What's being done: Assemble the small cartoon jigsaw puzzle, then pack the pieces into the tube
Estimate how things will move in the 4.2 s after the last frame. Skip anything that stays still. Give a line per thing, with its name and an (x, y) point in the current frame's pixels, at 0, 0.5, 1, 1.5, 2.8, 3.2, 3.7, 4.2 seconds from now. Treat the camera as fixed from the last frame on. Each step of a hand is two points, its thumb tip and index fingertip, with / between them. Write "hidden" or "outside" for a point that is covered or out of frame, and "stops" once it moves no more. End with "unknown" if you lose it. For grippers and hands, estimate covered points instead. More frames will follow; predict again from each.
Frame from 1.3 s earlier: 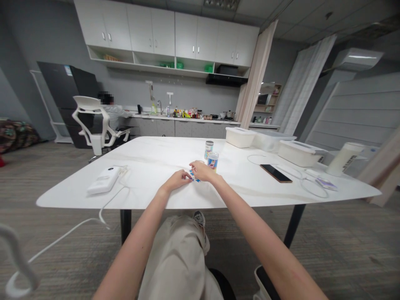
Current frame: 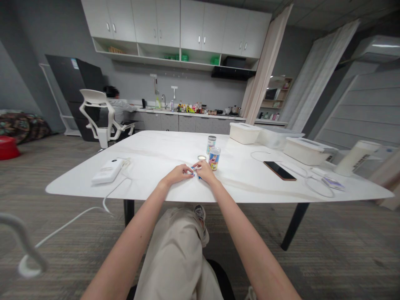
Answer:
right hand: (198, 170)/(192, 168) (196, 171)/(192, 169) (194, 170)/(190, 169) (205, 149)/(201, 149) (196, 172)/(193, 170) (197, 172)/(194, 170) (195, 174)/(193, 174) (204, 153)/(199, 154)

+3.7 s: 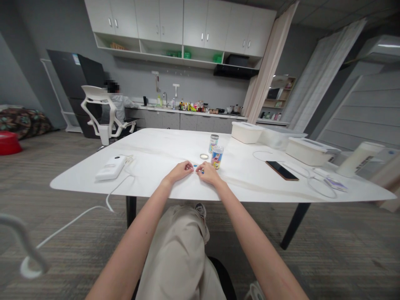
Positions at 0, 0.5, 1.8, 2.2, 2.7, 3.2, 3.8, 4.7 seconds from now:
small cartoon jigsaw pieces: (195, 168) (202, 173) (195, 171) stops
right hand: (197, 172)/(196, 172) (207, 151)/(203, 152) (197, 171)/(195, 170) (199, 170)/(196, 170) (201, 170)/(197, 168) (206, 170)/(200, 169) (197, 165)/(195, 167) (218, 142)/(212, 140)

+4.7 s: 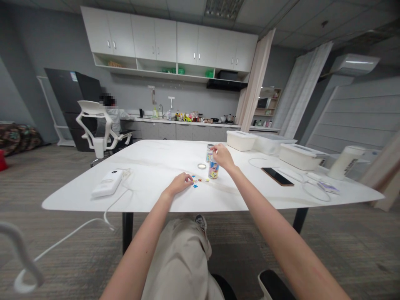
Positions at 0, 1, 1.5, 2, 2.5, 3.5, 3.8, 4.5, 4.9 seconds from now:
right hand: (215, 152)/(210, 150) (195, 180)/(194, 176) (195, 181)/(193, 178) (195, 181)/(193, 181) (196, 182)/(193, 179) (197, 182)/(195, 182) (196, 179)/(194, 180) (202, 181)/(199, 178) (201, 181)/(198, 180)

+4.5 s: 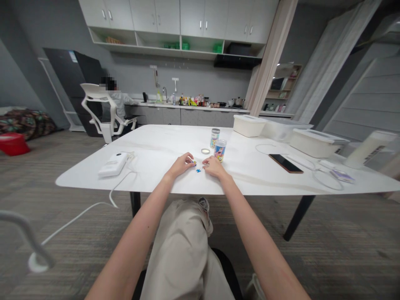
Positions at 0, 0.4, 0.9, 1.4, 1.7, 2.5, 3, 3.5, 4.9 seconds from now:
small cartoon jigsaw pieces: (195, 165) (199, 168) (199, 168) (199, 168) (197, 167) (199, 162) (222, 141) hidden (197, 158)
left hand: (196, 164)/(193, 161) (199, 172)/(198, 170) (199, 172)/(198, 169) (198, 171)/(197, 169) (199, 171)/(196, 169) (197, 168)/(195, 166) (197, 168)/(195, 166) (197, 168)/(194, 163) (197, 164)/(193, 161)
right hand: (204, 166)/(201, 163) (203, 166)/(200, 165) (203, 168)/(199, 164) (202, 167)/(198, 165) (200, 170)/(198, 168) (201, 162)/(199, 161) (223, 140)/(222, 139) (211, 140)/(207, 139) (198, 160)/(195, 158)

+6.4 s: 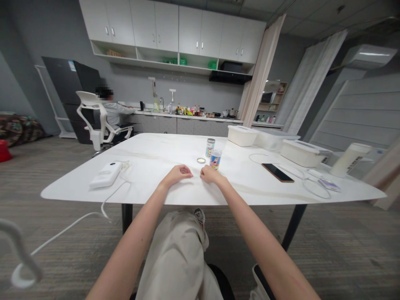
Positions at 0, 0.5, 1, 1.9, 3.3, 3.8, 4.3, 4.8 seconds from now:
clear tube with blue cartoon label: (215, 160) (215, 160) (215, 160) (207, 164) (186, 168) stops
round silver tube lid: (201, 160) (201, 160) (201, 160) (201, 160) (201, 159) (195, 151) (191, 154) (190, 155)
tiny yellow jigsaw piece: (201, 176) (199, 159) (217, 148) hidden hidden hidden hidden hidden
right hand: (202, 177)/(201, 178) (202, 159)/(198, 159) (221, 149)/(217, 148) (206, 155)/(211, 156) (198, 157)/(201, 156) (197, 151)/(199, 152) (190, 156)/(189, 154) (191, 156)/(189, 154)

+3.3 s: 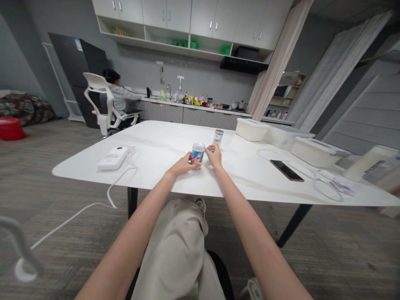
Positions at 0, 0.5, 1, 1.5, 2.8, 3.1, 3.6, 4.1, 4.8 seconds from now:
clear tube with blue cartoon label: (198, 155) (201, 156) (200, 155) (198, 156) (199, 154) (200, 156) (201, 155) (207, 154) (209, 156)
round silver tube lid: (208, 150) (203, 140) (200, 143) (199, 144) (200, 146) (199, 145) (199, 145) (204, 148) (206, 152)
right hand: (205, 147)/(208, 147) (205, 140)/(207, 142) (198, 145)/(197, 144) (199, 145)/(196, 144) (193, 147)/(196, 141) (196, 148)/(194, 144) (194, 149)/(194, 145) (202, 145)/(200, 144) (202, 146)/(199, 144)

